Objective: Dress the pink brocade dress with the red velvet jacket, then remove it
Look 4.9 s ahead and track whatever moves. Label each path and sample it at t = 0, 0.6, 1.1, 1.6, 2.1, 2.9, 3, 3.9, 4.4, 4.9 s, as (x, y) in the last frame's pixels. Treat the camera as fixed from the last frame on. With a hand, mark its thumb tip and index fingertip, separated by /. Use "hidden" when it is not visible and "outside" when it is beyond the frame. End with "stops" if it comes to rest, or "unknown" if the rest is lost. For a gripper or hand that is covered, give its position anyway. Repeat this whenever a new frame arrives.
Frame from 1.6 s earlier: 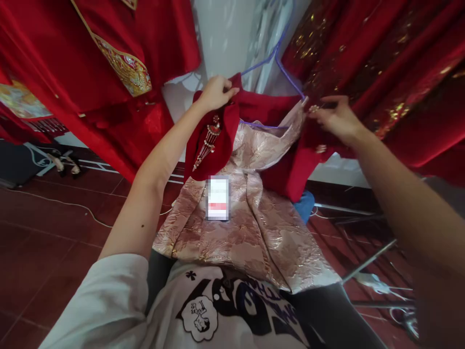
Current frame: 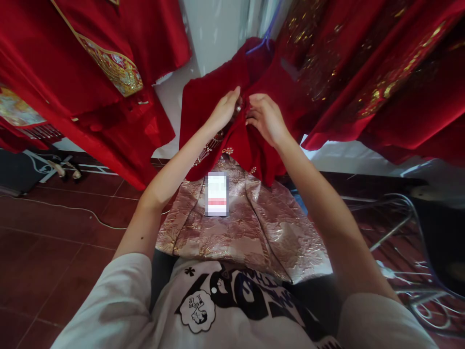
left hand: (245, 86)/(246, 99) (242, 118)/(241, 118) (242, 122)/(240, 123) (245, 115)/(250, 119) (213, 132)/(218, 129) (215, 140)/(219, 131) (215, 139)/(219, 131) (217, 132)/(220, 129) (216, 137)/(218, 135) (205, 155)/(208, 150)
right hand: (240, 95)/(242, 100) (236, 109)/(244, 105) (237, 112)/(248, 101) (232, 130)/(241, 97) (282, 137)/(281, 118) (225, 143)/(218, 134) (225, 142)/(218, 134) (217, 151)/(213, 129) (220, 157)/(212, 135) (234, 155)/(231, 150)

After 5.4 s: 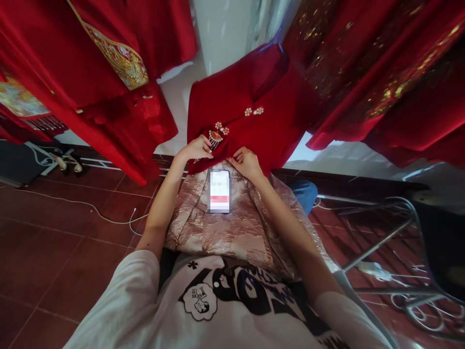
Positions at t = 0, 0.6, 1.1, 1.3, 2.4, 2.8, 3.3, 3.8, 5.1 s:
left hand: (209, 158)/(209, 148) (215, 159)/(217, 155) (215, 154)/(219, 152) (214, 154)/(218, 153) (221, 154)/(220, 153) (220, 155)/(219, 155) (220, 154)/(218, 153) (223, 148)/(220, 151) (222, 131)/(222, 133)
right hand: (229, 159)/(234, 157) (223, 158)/(219, 159) (222, 157)/(217, 153) (221, 159)/(216, 152) (225, 154)/(221, 146) (225, 159)/(223, 149) (224, 159)/(222, 149) (224, 160)/(223, 148) (228, 159)/(232, 152)

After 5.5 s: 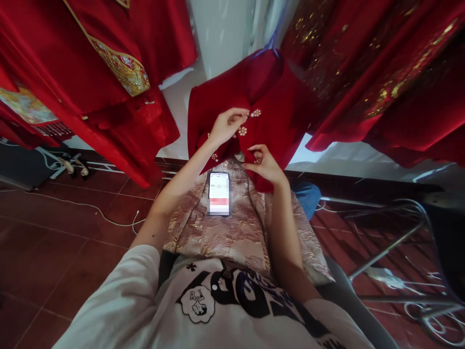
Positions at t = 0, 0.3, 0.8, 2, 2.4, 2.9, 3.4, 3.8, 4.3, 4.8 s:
red velvet jacket: (246, 113) (249, 112) (249, 115) (248, 89) (244, 89) (247, 90) (251, 96) (253, 104) stops
pink brocade dress: (243, 217) (243, 217) (243, 217) (243, 217) (243, 217) (245, 197) (246, 196) (246, 197) (246, 198) (245, 203)
left hand: (246, 119)/(246, 118) (255, 116)/(253, 114) (258, 115)/(255, 114) (208, 90)/(211, 94) (203, 93)/(195, 90) (222, 70)/(212, 85) (222, 77)/(217, 95) (221, 66)/(213, 92) (208, 80)/(205, 94) (220, 131)/(218, 130)

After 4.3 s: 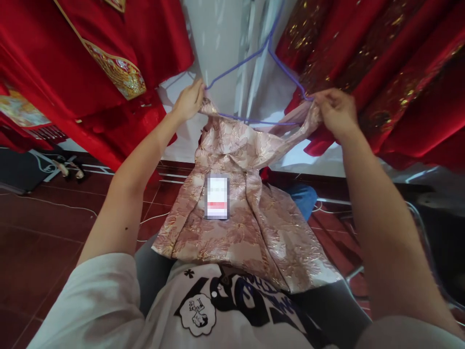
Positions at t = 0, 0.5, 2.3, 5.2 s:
red velvet jacket: (264, 174) (264, 174) hidden (191, 116)
left hand: (205, 84)/(202, 98) (217, 135)/(215, 133) (210, 94)/(215, 104) (209, 62)/(207, 56)
right hand: (316, 101)/(308, 101) (298, 152)/(295, 155) (318, 74)/(311, 73) (311, 84)/(311, 85)

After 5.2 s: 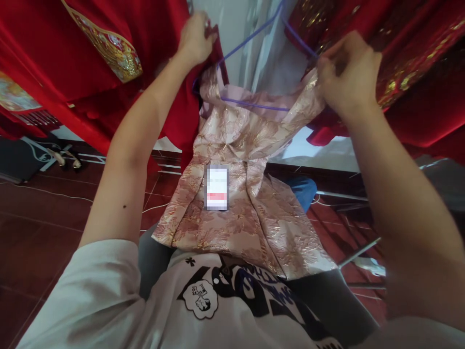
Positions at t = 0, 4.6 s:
red velvet jacket: (190, 102) (252, 91)
pink brocade dress: (243, 189) (243, 213)
left hand: (211, 39)/(209, 33) (239, 87)/(248, 80)
right hand: (321, 65)/(322, 66) (277, 105)/(293, 96)

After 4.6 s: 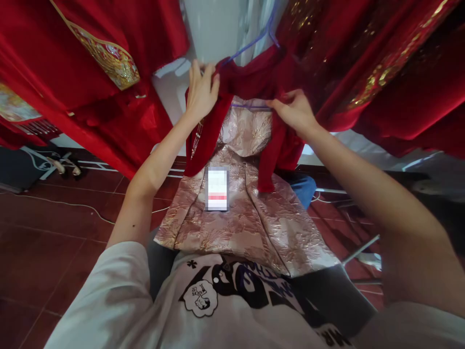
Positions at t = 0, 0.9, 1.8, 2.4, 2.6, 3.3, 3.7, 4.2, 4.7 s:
red velvet jacket: (247, 92) (244, 111) (243, 110) (244, 111) (245, 111) (243, 103) (241, 104) stops
left hand: (234, 89)/(243, 82) (257, 96)/(257, 80) (245, 105)/(245, 100) (247, 107)/(246, 107) (247, 109)/(246, 108) (211, 129)/(215, 125) (214, 134)/(219, 128) (218, 129)/(219, 125) (219, 128)/(219, 122)
right hand: (273, 104)/(288, 95) (253, 91)/(258, 89) (242, 94)/(251, 92) (241, 99)/(254, 94) (240, 96)/(250, 92) (277, 108)/(287, 100) (222, 133)/(231, 119) (213, 127)/(220, 115) (214, 121)/(223, 115)

